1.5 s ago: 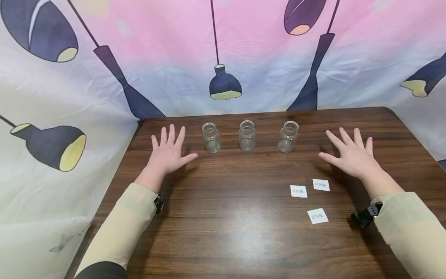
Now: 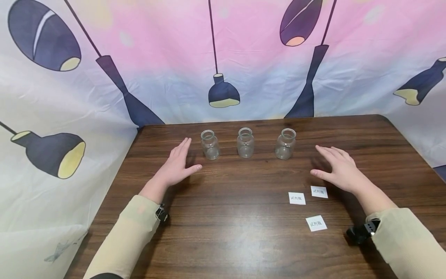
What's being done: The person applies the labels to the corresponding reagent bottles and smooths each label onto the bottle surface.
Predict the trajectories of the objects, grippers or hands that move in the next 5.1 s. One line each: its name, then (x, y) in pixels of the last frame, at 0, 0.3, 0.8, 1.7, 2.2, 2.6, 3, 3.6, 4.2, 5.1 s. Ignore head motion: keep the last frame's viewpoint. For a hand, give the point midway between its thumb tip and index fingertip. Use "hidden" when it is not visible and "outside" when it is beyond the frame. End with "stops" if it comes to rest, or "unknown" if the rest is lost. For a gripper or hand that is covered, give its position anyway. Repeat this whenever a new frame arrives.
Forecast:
white printed adhesive label: (297, 198) (297, 198) (297, 198) (297, 198) (297, 198) (297, 198) (297, 198) (295, 196) (294, 195) (281, 184)
left hand: (189, 152) (190, 153) (196, 160) (207, 172) (214, 178) (219, 181) (225, 181) (231, 179) (234, 178) (241, 183)
right hand: (310, 159) (308, 163) (304, 171) (298, 183) (294, 190) (290, 196) (291, 198) (289, 196) (288, 194) (275, 183)

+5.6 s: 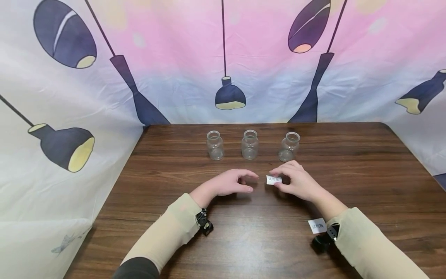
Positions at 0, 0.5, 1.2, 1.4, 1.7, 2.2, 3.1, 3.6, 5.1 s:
white printed adhesive label: (274, 181) (267, 178) (265, 176) (264, 176) (263, 175) (262, 174) (258, 173) stops
left hand: (251, 184) (251, 182) (253, 179) (252, 179) (251, 178) (250, 177) (252, 175) (251, 175) (248, 174)
right hand: (268, 180) (261, 178) (258, 176) (258, 176) (257, 176) (255, 176) stops

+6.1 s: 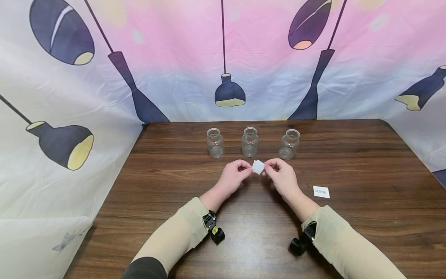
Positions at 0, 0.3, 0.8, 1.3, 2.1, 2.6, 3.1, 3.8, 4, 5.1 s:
white printed adhesive label: (259, 167) (260, 166) (264, 163) (266, 163) (271, 163) (278, 163) (287, 162) (293, 157) (294, 157) (287, 158)
blank white label backing paper: (254, 165) (254, 166) (254, 166) (246, 170) (231, 175) stops
left hand: (247, 171) (246, 171) (243, 170) (235, 174) (217, 175) (213, 175) (223, 169) (259, 170) (269, 168) (282, 161)
right hand: (260, 166) (261, 165) (265, 163) (268, 163) (274, 163) (281, 163) (290, 162) (294, 161) (293, 161) (283, 164)

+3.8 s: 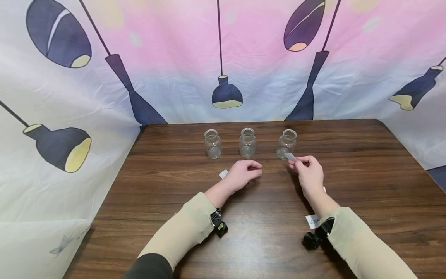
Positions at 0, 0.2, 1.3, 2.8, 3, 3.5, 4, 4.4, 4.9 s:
left hand: (257, 170) (266, 168) (280, 161) (275, 156) stops
right hand: (291, 161) (290, 161) (280, 164) (287, 158) stops

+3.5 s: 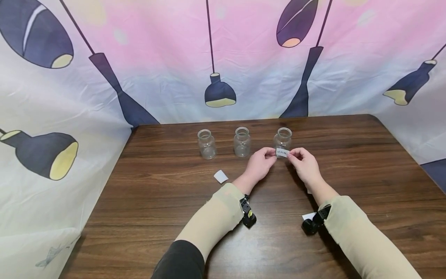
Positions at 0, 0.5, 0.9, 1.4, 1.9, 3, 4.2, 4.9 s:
right hand: (284, 155) (285, 154) (285, 154) (284, 154) (285, 152) (284, 153) (284, 148) (284, 143)

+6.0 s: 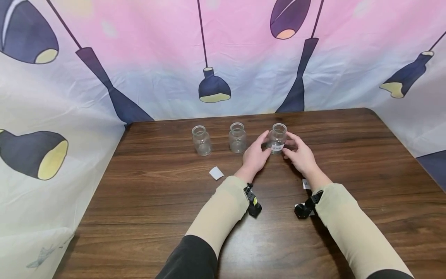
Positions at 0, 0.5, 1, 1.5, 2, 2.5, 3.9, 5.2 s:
left hand: (264, 139) (266, 137) (265, 137) (265, 138) (264, 139) (261, 141) (257, 155) (251, 164)
right hand: (280, 140) (279, 139) (279, 139) (280, 141) (280, 141) (287, 141) (301, 169) (302, 185)

